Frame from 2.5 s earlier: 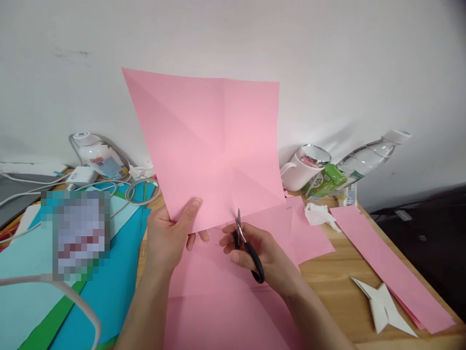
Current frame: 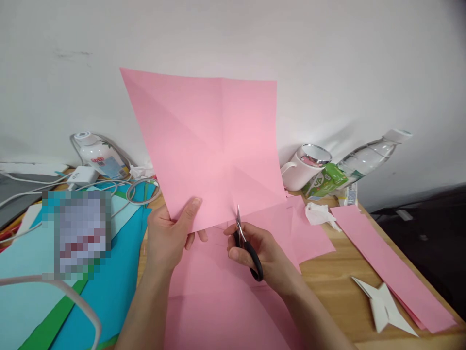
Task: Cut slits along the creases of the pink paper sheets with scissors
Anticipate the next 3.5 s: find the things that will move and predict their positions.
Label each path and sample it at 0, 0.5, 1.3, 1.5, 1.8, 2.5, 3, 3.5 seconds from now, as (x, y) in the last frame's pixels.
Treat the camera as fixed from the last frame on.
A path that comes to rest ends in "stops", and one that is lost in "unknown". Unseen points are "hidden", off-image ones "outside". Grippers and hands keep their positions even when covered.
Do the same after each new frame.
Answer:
creased pink square paper sheet: (214, 151) (213, 150) (213, 150) (213, 151) (213, 151) (212, 153) (224, 157) (224, 157)

